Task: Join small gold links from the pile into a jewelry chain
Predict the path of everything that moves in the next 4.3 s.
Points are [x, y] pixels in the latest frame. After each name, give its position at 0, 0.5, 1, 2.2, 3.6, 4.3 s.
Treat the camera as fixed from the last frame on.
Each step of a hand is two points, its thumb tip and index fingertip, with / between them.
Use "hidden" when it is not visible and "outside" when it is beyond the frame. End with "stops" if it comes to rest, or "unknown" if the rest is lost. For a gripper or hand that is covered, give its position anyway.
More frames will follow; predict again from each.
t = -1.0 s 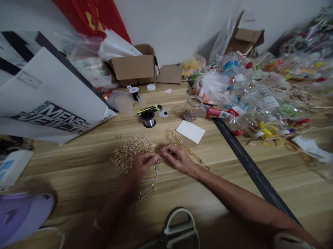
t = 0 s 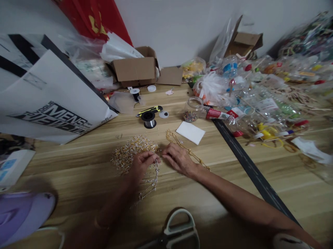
left hand: [157, 156]/[158, 161] [160, 162]/[160, 165] [161, 162]/[159, 168] [158, 159]/[158, 165] [159, 161]/[161, 162] [160, 161]/[162, 161]
right hand: [165, 157]/[164, 157] [163, 164]/[161, 162] [162, 164]/[162, 162] [162, 159]/[162, 162] stops

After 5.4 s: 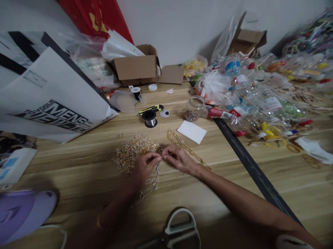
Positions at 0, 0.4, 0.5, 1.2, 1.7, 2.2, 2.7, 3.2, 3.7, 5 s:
right hand: [164, 157]/[164, 159] [164, 156]/[164, 158] [164, 156]/[164, 159] [164, 158]/[164, 160] [163, 157]/[165, 160] [163, 157]/[164, 160] [163, 157]/[164, 161] [163, 157]/[164, 160] [163, 156]/[165, 158] [160, 164]/[162, 160]

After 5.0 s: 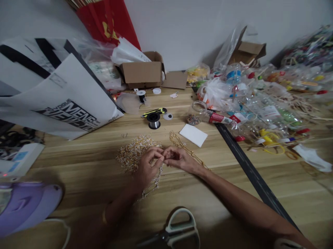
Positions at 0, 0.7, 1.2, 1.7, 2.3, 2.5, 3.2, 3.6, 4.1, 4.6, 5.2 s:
gold and silver link chain: [156, 182] [153, 186] [153, 186] stops
white-handled scissors: [175, 232] [175, 232] [175, 232] [175, 232] [175, 232] [175, 232] [175, 232] [175, 232] [179, 232] [194, 192] [186, 185]
left hand: [163, 158]/[163, 161] [169, 161]/[167, 159] [169, 160]/[166, 160] [168, 164]/[164, 165] [171, 168]/[167, 170] [170, 167]/[167, 168] [166, 164]/[165, 166] stops
right hand: [164, 163]/[165, 159] [166, 155]/[167, 157] [167, 156]/[166, 158] [167, 160]/[166, 164] [168, 161]/[169, 165] [169, 160]/[170, 163] [177, 156]/[173, 147] outside/[171, 235] outside/[175, 231] [193, 218]/[186, 186] [182, 207]/[179, 182]

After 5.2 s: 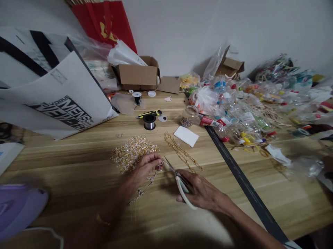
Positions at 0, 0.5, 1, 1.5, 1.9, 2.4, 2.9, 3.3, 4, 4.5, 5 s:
white-handled scissors: [181, 182] [176, 178] [176, 179] [176, 180] [181, 182] [180, 192] [182, 194] stops
left hand: [164, 161]/[162, 162] [164, 162]/[163, 162] [164, 162]/[165, 163] [166, 162]/[165, 164] [163, 159]/[161, 161] [161, 157]/[160, 156] [160, 157]/[160, 155] [160, 155]/[160, 156] [162, 155]/[160, 163] [164, 157]/[161, 164] [166, 160]/[161, 164]
right hand: [179, 200]/[175, 178] [174, 189]/[171, 174] [175, 187]/[172, 176] [176, 186]/[172, 181] [182, 187]/[178, 181] [184, 197]/[177, 187] [175, 155]/[171, 154] [169, 152]/[167, 152] [166, 164]/[165, 164] [162, 175]/[158, 177] [161, 169]/[159, 172]

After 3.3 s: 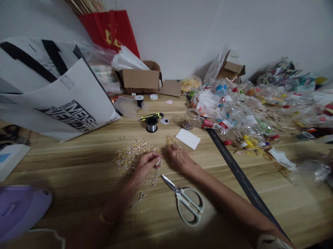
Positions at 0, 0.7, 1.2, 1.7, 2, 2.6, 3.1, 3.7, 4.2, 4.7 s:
left hand: [162, 158]/[162, 158] [164, 158]/[162, 165] [166, 160]/[163, 167] [168, 163]/[163, 167] [167, 164]/[162, 167] [160, 155]/[162, 155] [162, 159]/[164, 155] [165, 160]/[166, 158] [169, 163]/[167, 163] [168, 162]/[166, 163]
right hand: [171, 154]/[168, 154] [168, 167]/[167, 167] [165, 178]/[160, 180] [163, 172]/[161, 175] [163, 171]/[163, 175] [173, 155]/[171, 153] [165, 167]/[161, 162] [167, 165]/[163, 165] [169, 158]/[169, 161] [170, 156]/[170, 159]

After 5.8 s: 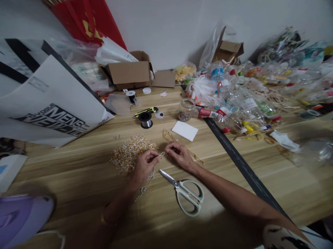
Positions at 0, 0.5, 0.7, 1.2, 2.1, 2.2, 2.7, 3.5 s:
right hand: [166, 151]/[166, 153] [165, 153]/[164, 155] [163, 156]/[162, 157] [162, 157]/[161, 158] [163, 160]/[162, 161] stops

